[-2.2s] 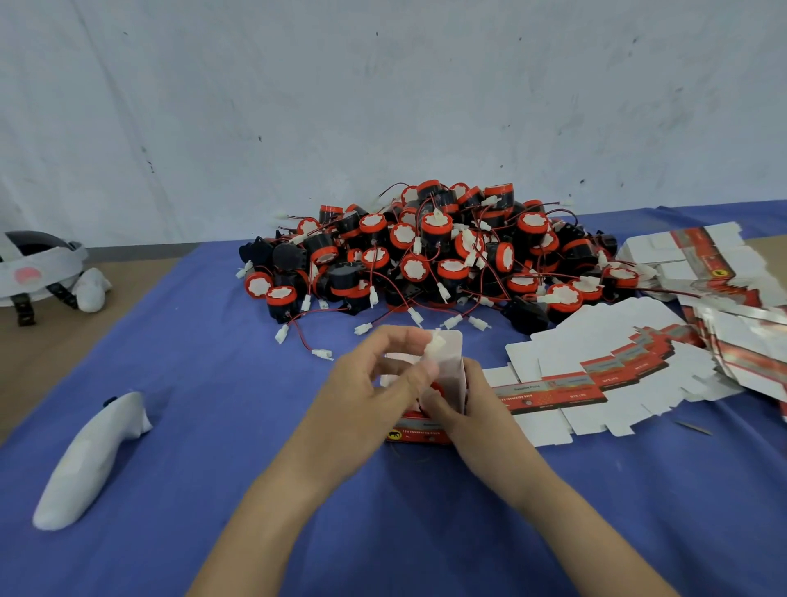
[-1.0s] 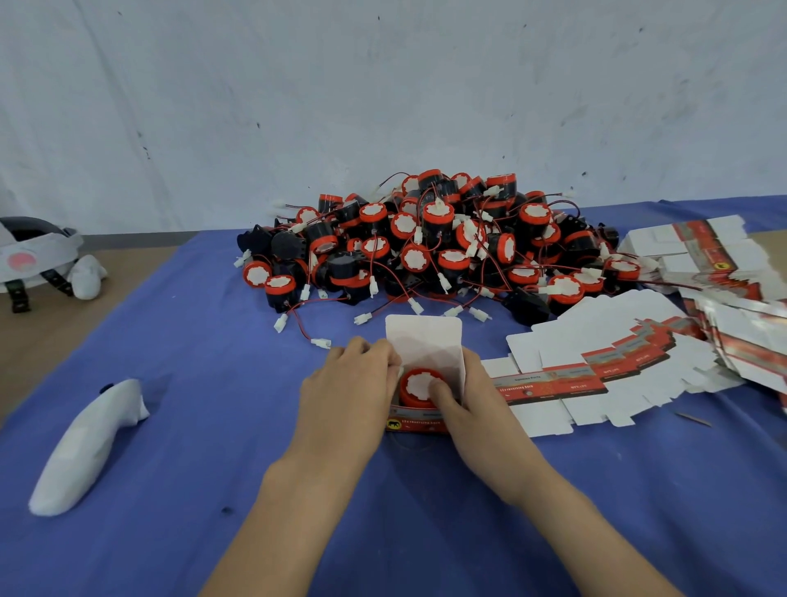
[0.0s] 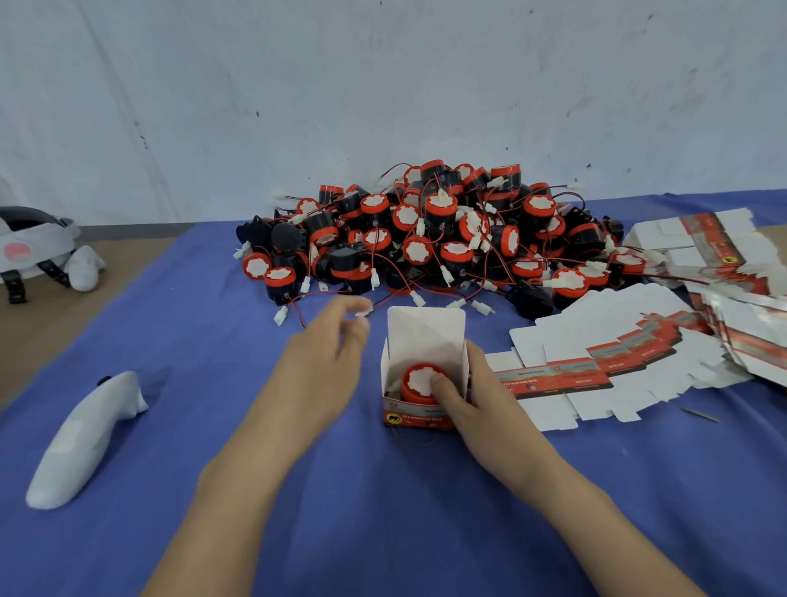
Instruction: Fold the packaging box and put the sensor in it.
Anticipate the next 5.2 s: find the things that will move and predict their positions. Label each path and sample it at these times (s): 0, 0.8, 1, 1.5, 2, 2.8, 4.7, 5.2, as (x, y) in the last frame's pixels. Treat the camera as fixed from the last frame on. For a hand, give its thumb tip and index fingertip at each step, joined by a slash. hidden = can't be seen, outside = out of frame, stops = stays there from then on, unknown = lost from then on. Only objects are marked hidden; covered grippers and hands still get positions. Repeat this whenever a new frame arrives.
red and white packaging box: (424, 391) (424, 395) (422, 395) (416, 402) (416, 402) (416, 403) outside hidden
red and black round sensor: (423, 383) (423, 400) (423, 398) hidden hidden hidden hidden hidden
left hand: (358, 316)/(378, 306) (402, 370)/(407, 350) (393, 373)/(406, 369) (417, 415)/(426, 383) (418, 412)/(422, 387) (407, 424)/(410, 400) outside unknown
right hand: (431, 370)/(432, 339) (450, 367)/(436, 353) (468, 371)/(433, 370) (438, 408)/(417, 379) (433, 420)/(412, 385) (440, 418)/(411, 391) outside unknown

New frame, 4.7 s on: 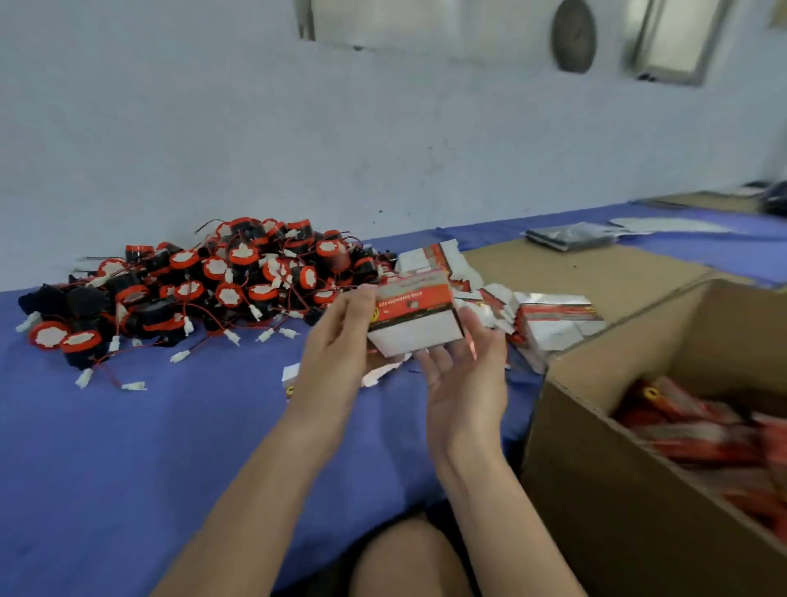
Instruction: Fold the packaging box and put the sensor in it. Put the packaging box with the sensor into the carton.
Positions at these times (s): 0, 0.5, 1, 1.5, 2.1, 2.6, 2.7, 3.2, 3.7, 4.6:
red and white packaging box: (413, 314) outside hidden hidden hidden hidden hidden hidden hidden hidden
red and white packaging box: (328, 374) (328, 374) (328, 374) (328, 374) (328, 374) (328, 374) (328, 374) (300, 386) (286, 381) (264, 367)
red and black round sensor: (305, 318) (305, 318) (305, 318) (305, 318) (302, 318) (257, 325) (247, 328) stops
left hand: (367, 286)/(395, 293) outside (277, 332)/(294, 326) (226, 404)/(235, 401) (217, 395)/(231, 396) (217, 395)/(230, 398) (220, 394)/(234, 393) (277, 411)/(275, 373) (263, 389)/(260, 398) (266, 385)/(238, 336)

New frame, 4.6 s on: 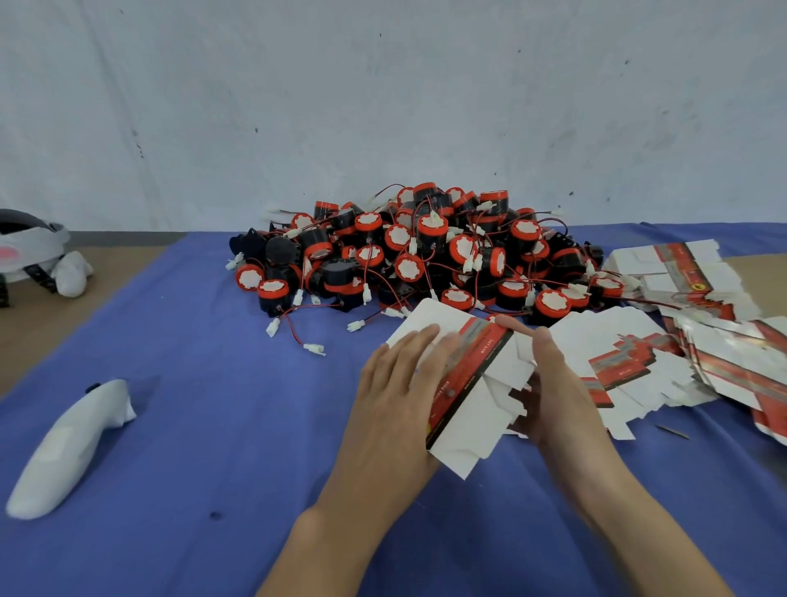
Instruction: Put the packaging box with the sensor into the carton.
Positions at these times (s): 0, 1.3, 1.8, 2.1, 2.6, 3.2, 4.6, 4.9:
red and white packaging box: (467, 375) (424, 387) (432, 403) (420, 408) (451, 386) (449, 375) (407, 379) (427, 383)
left hand: (487, 411)/(452, 331) (440, 370)/(431, 335) (425, 350)/(431, 338) (404, 364)/(416, 367) (440, 342)/(460, 335) (421, 341)/(464, 342) (405, 460)/(440, 391) (456, 426)/(463, 402)
right hand: (532, 325)/(488, 317) (452, 337)/(405, 300) (458, 344)/(418, 334) (416, 382)/(399, 336) (457, 374)/(445, 331) (445, 369)/(451, 297) (529, 359)/(523, 323) (509, 339)/(510, 301)

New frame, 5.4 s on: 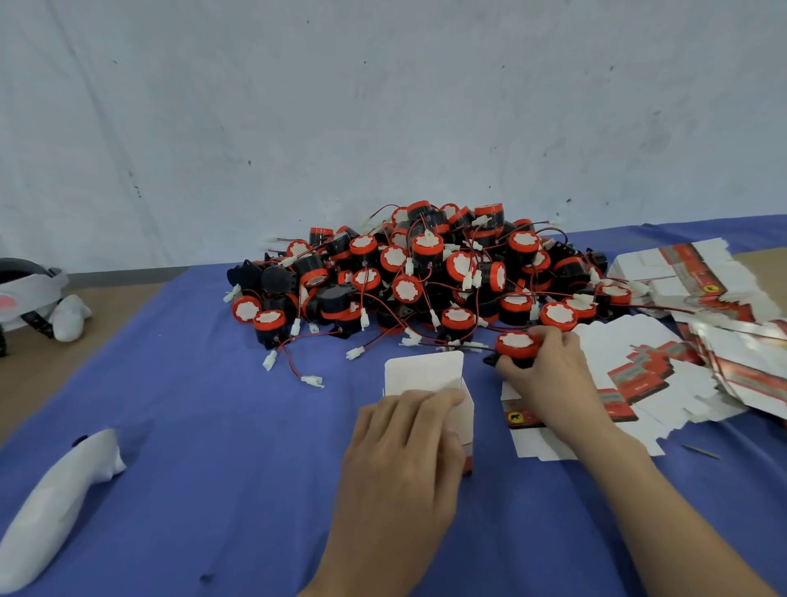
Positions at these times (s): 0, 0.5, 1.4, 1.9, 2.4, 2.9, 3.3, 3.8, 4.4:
red and white packaging box: (437, 412) (441, 438) (441, 438) (441, 438) (434, 439) (418, 424) (424, 432) (424, 442) (425, 441)
red and black round sensor: (516, 350) hidden hidden (382, 348) (410, 413) (428, 434) (421, 438) stops
left hand: (443, 427)/(456, 400) (428, 388)/(424, 328) (436, 395)/(442, 353) (376, 356)/(353, 307) (384, 392)/(394, 377) (390, 411)/(387, 382) (409, 407)/(388, 404) (393, 433)/(394, 424) (399, 418)/(394, 410)
right hand: (500, 358)/(531, 331) (505, 404)/(506, 323) (487, 361)/(440, 351) (521, 312)/(448, 370) (423, 469)/(452, 354) (407, 479)/(422, 397) (417, 423)/(419, 388) (428, 414)/(432, 394) (429, 413)/(431, 400)

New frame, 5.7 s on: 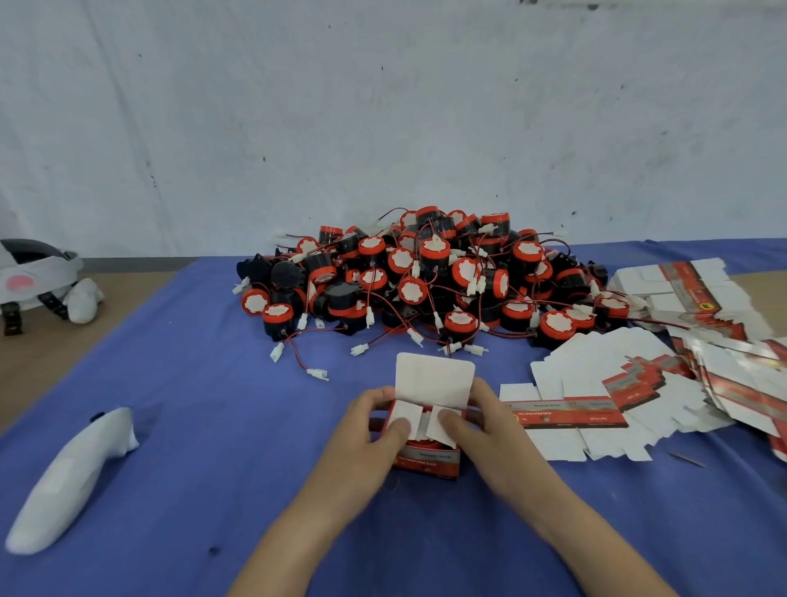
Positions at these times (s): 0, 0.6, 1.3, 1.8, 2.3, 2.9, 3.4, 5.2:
red and white packaging box: (427, 434) (414, 445) (421, 449) (420, 447) (419, 447) (415, 448) (430, 411) hidden
left hand: (405, 415)/(408, 388) (364, 420)/(403, 413) (408, 430)/(421, 416) (399, 442)/(423, 436) (405, 461)/(428, 441) (390, 459)/(388, 459) (395, 392)/(414, 384) (408, 381)/(410, 356)
right hand: (440, 411)/(434, 385) (435, 445)/(415, 409) (438, 440)/(421, 412) (440, 453)/(409, 431) (444, 469)/(408, 424) (443, 473)/(412, 435) (458, 378)/(427, 383) (472, 399)/(469, 362)

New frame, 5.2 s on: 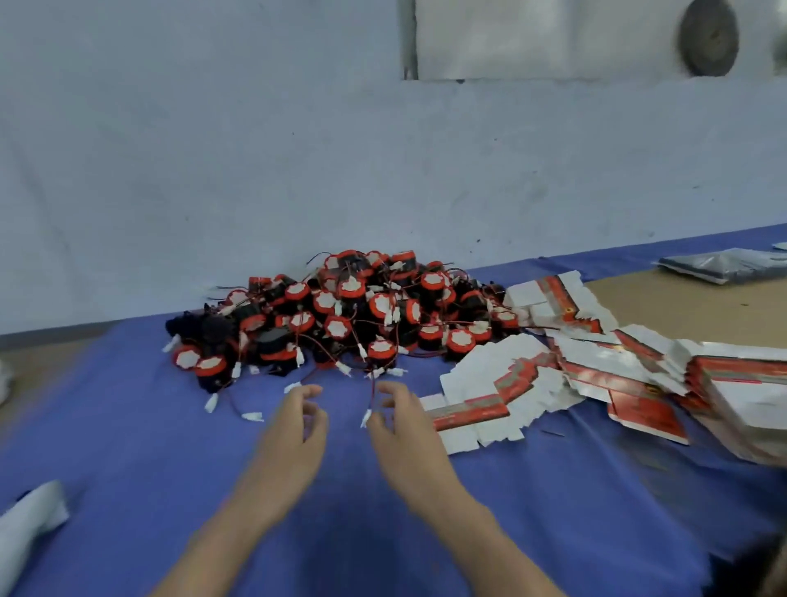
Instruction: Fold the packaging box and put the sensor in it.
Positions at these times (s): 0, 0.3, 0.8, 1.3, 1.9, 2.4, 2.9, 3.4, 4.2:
red and white packaging box: (465, 415) (465, 415) (449, 423) (434, 431) (422, 391) (412, 400) (363, 392) (350, 406) (354, 415)
left hand: (321, 409)/(323, 387) (305, 417)/(308, 399) (342, 412)/(344, 392) (422, 460)/(413, 422) (378, 413)/(371, 446) (422, 448)/(413, 380) (404, 420)/(350, 334) (353, 394)/(345, 350) (354, 385)/(361, 366)
right hand: (373, 413)/(371, 384) (379, 416)/(400, 375) (414, 425)/(424, 386) (458, 410)/(464, 385) (414, 389)/(441, 341) (414, 399)/(410, 361) (391, 368)/(358, 356) (368, 389)/(351, 355) (351, 387)/(340, 376)

